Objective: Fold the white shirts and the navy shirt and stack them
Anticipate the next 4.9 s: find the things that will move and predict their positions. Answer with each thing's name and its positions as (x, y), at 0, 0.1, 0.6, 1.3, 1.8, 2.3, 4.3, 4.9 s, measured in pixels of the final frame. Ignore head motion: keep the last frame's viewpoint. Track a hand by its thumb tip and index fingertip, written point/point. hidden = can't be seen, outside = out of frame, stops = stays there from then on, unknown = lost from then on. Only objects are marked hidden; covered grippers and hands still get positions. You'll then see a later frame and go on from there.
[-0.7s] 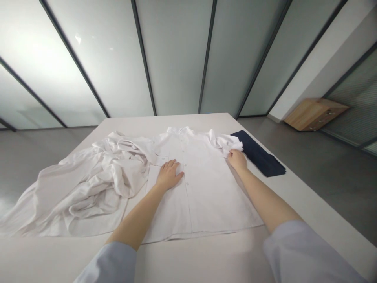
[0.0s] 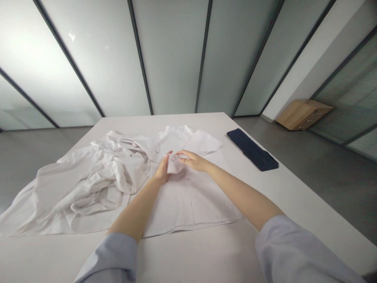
left hand: (169, 153)/(172, 151) (175, 158)/(172, 152) (165, 159)/(170, 147) (171, 177)/(173, 171) (165, 175)/(159, 167) (170, 154)/(174, 154) (176, 182)/(184, 179) (174, 196)/(182, 192)
right hand: (179, 159)/(175, 156) (178, 161)/(174, 157) (216, 155)/(213, 157) (216, 155)/(215, 158) (215, 155)/(214, 159) (215, 155)/(215, 154) (205, 132)/(207, 134) (206, 137)/(209, 139)

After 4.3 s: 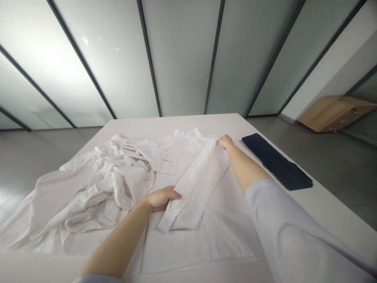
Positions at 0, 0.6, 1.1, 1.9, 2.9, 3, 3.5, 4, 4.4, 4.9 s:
left hand: (181, 199)/(190, 195) (178, 218)/(187, 210) (175, 207)/(169, 205) (183, 186)/(182, 174) (174, 175)/(172, 163) (182, 181)/(180, 166) (191, 194)/(194, 177) (183, 183)/(184, 172) (176, 181)/(173, 165) (165, 169)/(163, 158)
right hand: (216, 137)/(217, 138) (217, 142)/(220, 144) (236, 161)/(236, 156) (210, 178)/(211, 167) (210, 175)/(211, 168) (205, 173)/(206, 167) (194, 164)/(196, 164) (239, 160)/(234, 160) (246, 173)/(245, 171) (252, 191)/(246, 182)

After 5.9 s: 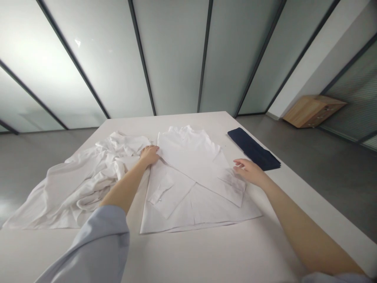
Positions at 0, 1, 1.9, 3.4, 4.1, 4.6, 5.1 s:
white button-up shirt: (191, 175) (191, 175) (189, 179) (188, 183) (187, 186) (186, 187) (187, 191)
left hand: (155, 154)/(158, 148) (153, 142)/(153, 143) (172, 151)/(167, 144) unknown
right hand: (232, 168)/(230, 164) (207, 156)/(205, 154) (205, 157)/(206, 149) (192, 141)/(192, 143) (195, 140)/(195, 141) (197, 142)/(196, 140) (188, 148)/(191, 142)

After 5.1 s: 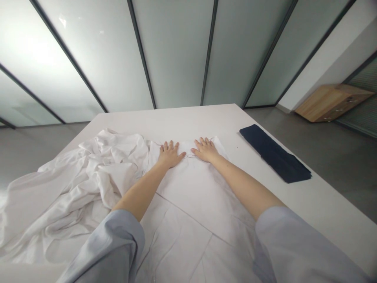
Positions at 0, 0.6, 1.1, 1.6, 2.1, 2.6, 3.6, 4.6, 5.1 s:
white button-up shirt: (190, 200) (193, 206) (192, 187) (192, 172) (190, 164) (191, 159) stops
left hand: (185, 153)/(178, 144) (184, 175)/(176, 162) (184, 166)/(175, 154) (181, 165)/(176, 154) (179, 179)/(172, 164) (168, 187)/(166, 174) (171, 194)/(170, 191) (172, 202)/(179, 194) (172, 196)/(177, 192)
right hand: (192, 150)/(195, 141) (201, 161)/(204, 151) (194, 162)/(199, 151) (200, 164)/(203, 152) (204, 173)/(206, 159) (221, 178)/(220, 167) (224, 184)/(220, 183) (217, 193)/(214, 185) (209, 206)/(207, 190)

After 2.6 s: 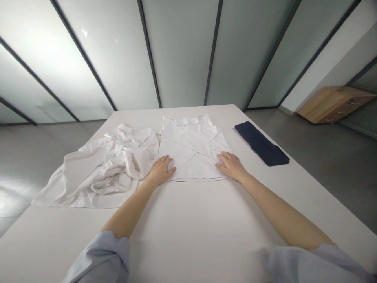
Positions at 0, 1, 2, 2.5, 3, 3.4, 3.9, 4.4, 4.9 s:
white button-up shirt: (192, 148) (192, 148) (193, 148) (192, 147) (193, 146) (193, 147) (196, 150) stops
left hand: (174, 168)/(172, 159) (175, 172)/(175, 171) (176, 178)/(181, 173) (177, 174)/(180, 172) (174, 173)/(179, 171) (163, 173)/(171, 170) (153, 171)/(162, 170) (146, 134)/(145, 136) (162, 133)/(163, 133)
right hand: (216, 164)/(216, 156) (218, 166)/(215, 167) (211, 172)/(210, 168) (205, 182)/(204, 171) (215, 172)/(208, 169) (234, 169)/(222, 162) (250, 171)/(239, 168) (251, 132)/(249, 133) (220, 129)/(220, 128)

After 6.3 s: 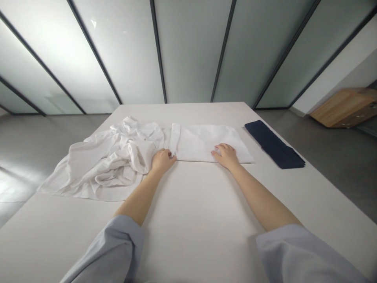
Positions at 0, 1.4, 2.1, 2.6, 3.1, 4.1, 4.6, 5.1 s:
white button-up shirt: (206, 143) (203, 144) (204, 144) (202, 144) (200, 140) (200, 155) stops
left hand: (173, 157)/(171, 158) (168, 148)/(163, 155) (178, 157)/(177, 149) (178, 159)/(180, 150) (184, 158)/(184, 152) (188, 143)/(186, 141) (185, 138)/(171, 132) (184, 138)/(185, 132)
right hand: (213, 152)/(214, 148) (214, 151)/(214, 148) (214, 151)/(214, 148) (211, 152)/(210, 150) (200, 160)/(200, 159) (221, 148)/(221, 146) (221, 148)/(221, 141) (225, 144)/(221, 133)

